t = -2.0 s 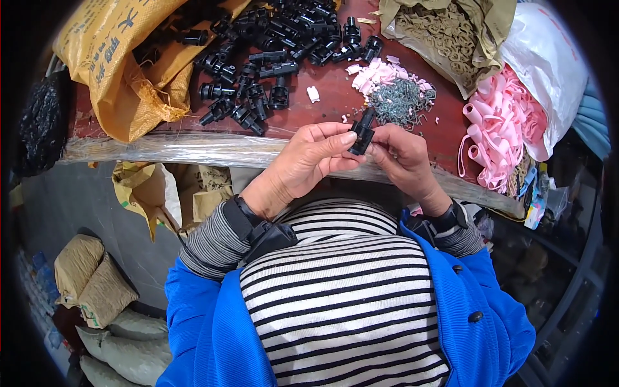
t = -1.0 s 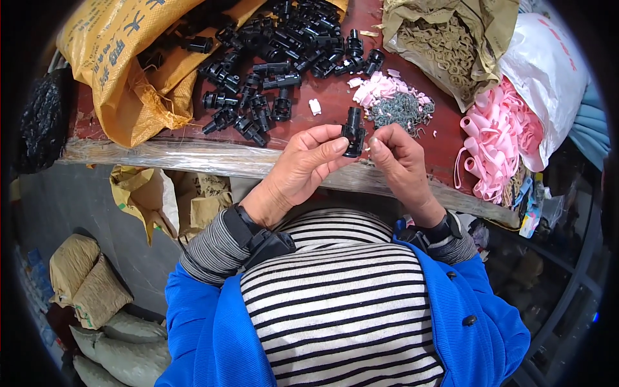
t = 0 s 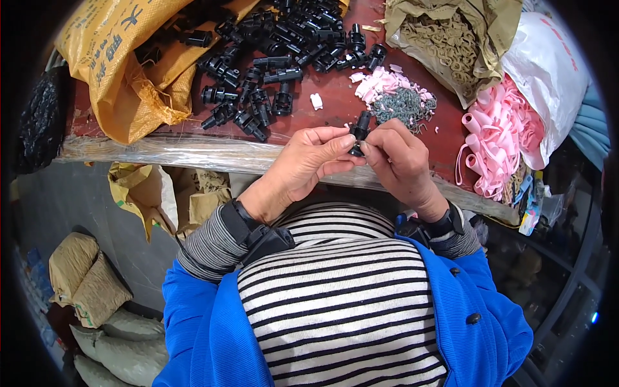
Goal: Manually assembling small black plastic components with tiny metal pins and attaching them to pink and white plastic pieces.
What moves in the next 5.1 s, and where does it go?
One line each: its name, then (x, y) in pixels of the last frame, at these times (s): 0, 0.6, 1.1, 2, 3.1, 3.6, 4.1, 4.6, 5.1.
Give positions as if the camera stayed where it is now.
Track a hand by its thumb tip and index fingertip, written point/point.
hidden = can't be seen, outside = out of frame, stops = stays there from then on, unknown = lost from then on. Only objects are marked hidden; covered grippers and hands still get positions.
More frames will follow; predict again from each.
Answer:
black plastic cylindrical component: (360, 134) (356, 136) (355, 127) (338, 118) (351, 166) (371, 190) (349, 175) (372, 188) (362, 214)
tan plastic ring clip: hidden hidden hidden hidden hidden hidden (373, 173) (390, 191) (374, 210)
left hand: (347, 136)/(358, 134) (347, 140)/(355, 136) (343, 131)/(350, 125) (332, 125)/(337, 119) (339, 168)/(348, 164) (361, 197)/(369, 188) (339, 185)/(348, 173) (358, 183)/(365, 177) (358, 196)/(363, 204)
right hand: (368, 143)/(373, 142) (364, 146)/(371, 139) (432, 56)/(432, 43) (427, 51)/(434, 50) (361, 175)/(358, 167) (375, 187)/(374, 191) (374, 181)/(381, 170) (393, 203)/(395, 182) (375, 222)/(375, 200)

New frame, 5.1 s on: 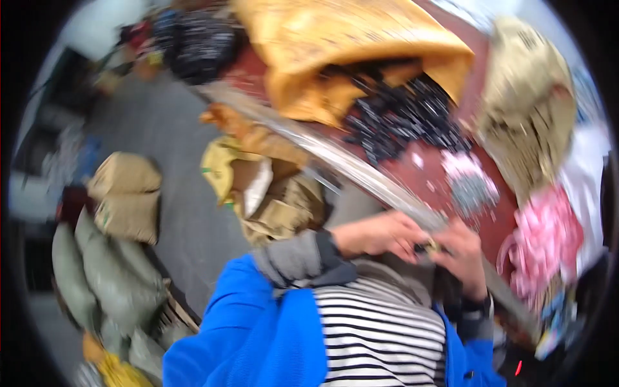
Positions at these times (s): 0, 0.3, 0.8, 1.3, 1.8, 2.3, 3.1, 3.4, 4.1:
black plastic cylindrical component: (424, 249) (421, 265) (425, 270) (436, 238) (416, 180) (413, 180) (410, 169) (424, 186) (433, 198)
tan plastic ring clip: (433, 248) (429, 256) (423, 270) (433, 238) (414, 183) (411, 184) (409, 174) (422, 190) (429, 200)
small pale pink plastic button: (417, 160) (417, 160) (417, 160) (417, 160) (417, 160) (417, 160) (428, 178) (432, 186) hidden
left hand: (427, 233)/(426, 245) (427, 253)/(422, 263) (422, 267)/(423, 269) (433, 236)/(435, 240) (412, 180)/(417, 183) (408, 180)/(414, 182) (406, 172)/(412, 171) (418, 189)/(425, 187) (428, 194)/(432, 202)
right hand: (431, 257)/(437, 240) (425, 273)/(429, 256) (418, 282)/(423, 257) (434, 247)/(439, 222) (455, 215)/(459, 208) (456, 218)/(458, 214) (426, 168)/(429, 162) (427, 193)/(432, 181) (474, 209)/(480, 203)

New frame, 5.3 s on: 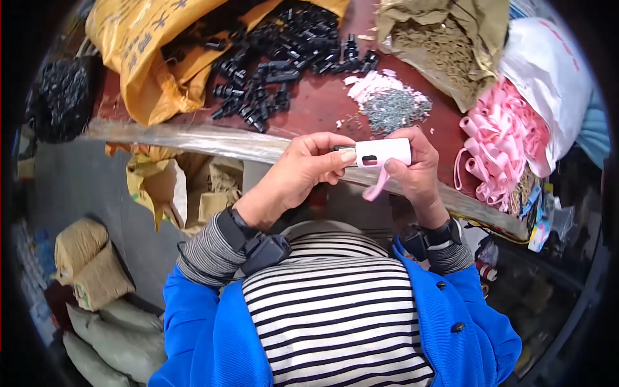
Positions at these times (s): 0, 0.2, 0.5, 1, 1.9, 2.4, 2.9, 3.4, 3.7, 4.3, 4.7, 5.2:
pink plastic sleeve with strap: (383, 153) (376, 163) (389, 158) (370, 164) (393, 207) hidden hidden hidden hidden hidden hidden hidden
left hand: (346, 151)/(352, 145) (347, 165)/(350, 155) (351, 167)/(353, 156) (351, 155)/(350, 150) (372, 193)/(376, 175) (335, 128)/(333, 111) (352, 148)/(354, 135) (349, 152)/(348, 150) (359, 148)/(356, 148) (278, 76)/(278, 58) (284, 84)/(284, 68) (290, 123)/(307, 110)
right hand: (389, 158)/(394, 143) (372, 173)/(373, 156) (382, 168)/(379, 157) (366, 165)/(364, 152) (392, 213)/(381, 180) (422, 207)/(424, 200) (378, 148)/(379, 144) (361, 152)/(353, 157) (369, 155)/(362, 157) (386, 151)/(391, 130) stops

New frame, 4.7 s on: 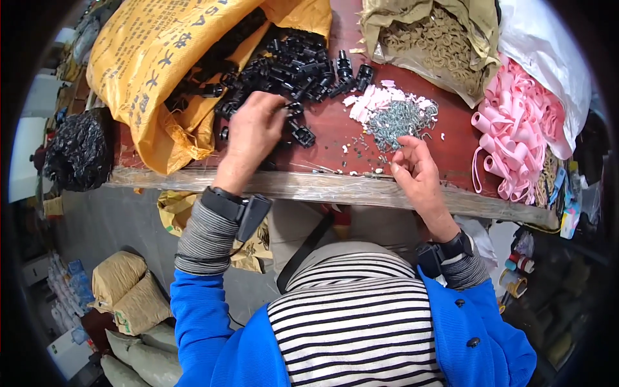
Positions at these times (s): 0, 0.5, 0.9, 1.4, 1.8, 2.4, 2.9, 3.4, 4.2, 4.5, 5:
black plastic cylindrical component: hidden hidden (283, 114) (349, 145) (362, 160) (371, 174) (341, 159) (337, 157) (369, 145) (359, 144) (362, 152)
black plastic cylindrical component: (301, 134) (303, 121) stops
small metal wire clip: hidden hidden hidden hidden hidden hidden hidden hidden (392, 148) (375, 154) (376, 161)
left hand: (286, 115)/(283, 99) (298, 152)/(313, 137) (287, 123)/(290, 109) (335, 137)/(344, 132) (345, 151)/(362, 151) (357, 173)/(370, 175) (328, 161)/(343, 160) (326, 157)/(338, 159) (356, 150)/(368, 147) (348, 149)/(361, 143) (347, 154)/(364, 150)
right hand: (395, 166)/(398, 143) (394, 167)/(399, 142) (393, 165)/(397, 140) (377, 165)/(382, 134) (368, 165)/(376, 125) (362, 178)/(357, 143) (418, 127)/(419, 113) (420, 129)/(423, 123) (402, 140)/(398, 146) (384, 154)/(379, 157) (382, 157)/(380, 158)

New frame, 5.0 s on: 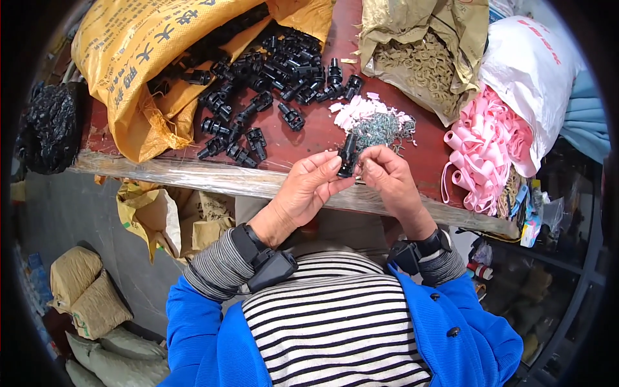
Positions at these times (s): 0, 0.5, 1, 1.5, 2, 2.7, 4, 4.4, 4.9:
black plastic cylindrical component: (348, 156) (353, 164) (349, 170) (337, 165) (333, 160) (351, 188) (344, 193) (346, 194) (341, 174)
tan plastic ring clip: hidden hidden hidden hidden hidden (365, 180) (348, 189) (352, 189) (337, 176)
left hand: (335, 157)/(350, 155) (338, 165)/(351, 165) (341, 175)/(349, 175) (329, 171)/(336, 167) (325, 164)/(334, 161) (341, 172)/(350, 184) (339, 172)/(351, 189) (344, 174)/(353, 187) (332, 174)/(342, 177)
right hand: (365, 163)/(362, 164) (367, 171)/(369, 172) (359, 179)/(364, 179) (415, 114)/(415, 105) (422, 86)/(425, 83) (364, 193)/(361, 169) (355, 197)/(346, 172) (357, 201)/(348, 177) (359, 142)/(354, 129)

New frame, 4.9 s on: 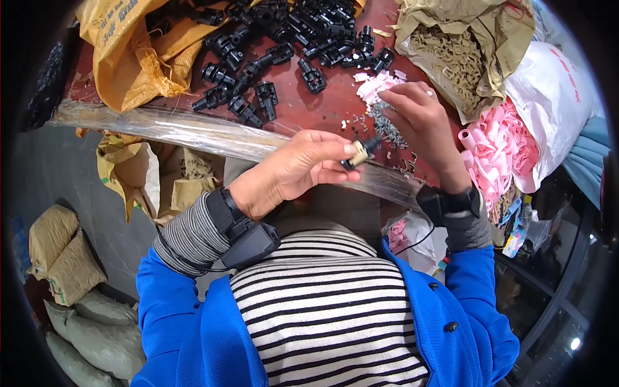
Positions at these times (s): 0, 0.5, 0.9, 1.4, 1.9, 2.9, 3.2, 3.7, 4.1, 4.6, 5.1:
black plastic cylindrical component: (361, 153) (344, 108) (360, 119) (355, 153) (284, 116) (381, 146) (394, 156) (374, 164) (363, 174) (372, 176) (391, 204)
tan plastic ring clip: (357, 154) (345, 113) (357, 126) (358, 147) (282, 122) (374, 147) (390, 155) (368, 163) (366, 179) hidden hidden
small pale pink plastic button: hidden hidden (369, 143) (366, 146) (278, 115) (374, 141) (387, 150) (366, 161) hidden hidden hidden
pink plastic sleeve with strap: hidden hidden hidden hidden hidden (456, 176) (458, 178) (411, 184) (393, 187) (388, 182) (398, 212)
left hand: (353, 151)/(361, 156) (342, 113)/(342, 106) (354, 123)/(355, 117) (356, 140)/(363, 144) (266, 116)/(284, 116) (374, 141)/(375, 137) (390, 150)/(390, 144) (369, 161)/(373, 155) (370, 179)/(373, 172) (370, 170)/(372, 164) (381, 186)/(383, 176)
right hand: (384, 121)/(381, 106) (377, 119)/(385, 115) (371, 151)/(370, 136) (366, 151)/(370, 134) (314, 115)/(306, 96) (455, 180)/(463, 165) (466, 177)/(455, 158) (416, 152)/(390, 167) (393, 145)/(371, 165) (403, 136)/(372, 153) (398, 242)/(383, 173)

